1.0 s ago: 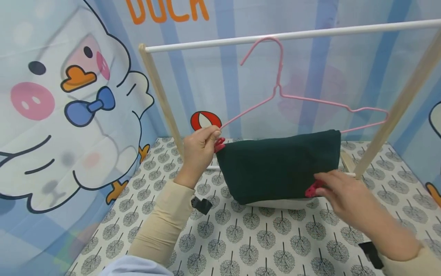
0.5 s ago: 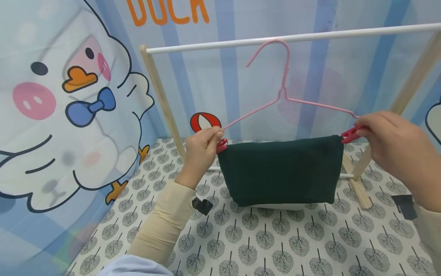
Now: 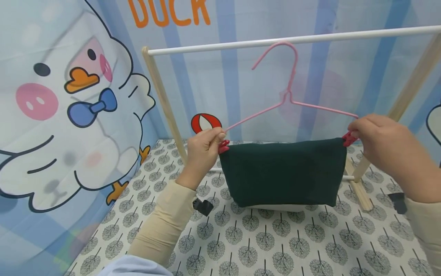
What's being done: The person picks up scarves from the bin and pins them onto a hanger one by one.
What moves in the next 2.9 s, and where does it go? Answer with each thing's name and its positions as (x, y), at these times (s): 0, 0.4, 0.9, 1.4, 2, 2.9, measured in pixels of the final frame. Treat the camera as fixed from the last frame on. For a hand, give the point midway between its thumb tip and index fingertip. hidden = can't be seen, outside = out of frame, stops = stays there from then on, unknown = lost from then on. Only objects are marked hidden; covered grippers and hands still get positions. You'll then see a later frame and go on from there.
right hand: (343, 133) (344, 135) (334, 130) (345, 119) (360, 122) unknown

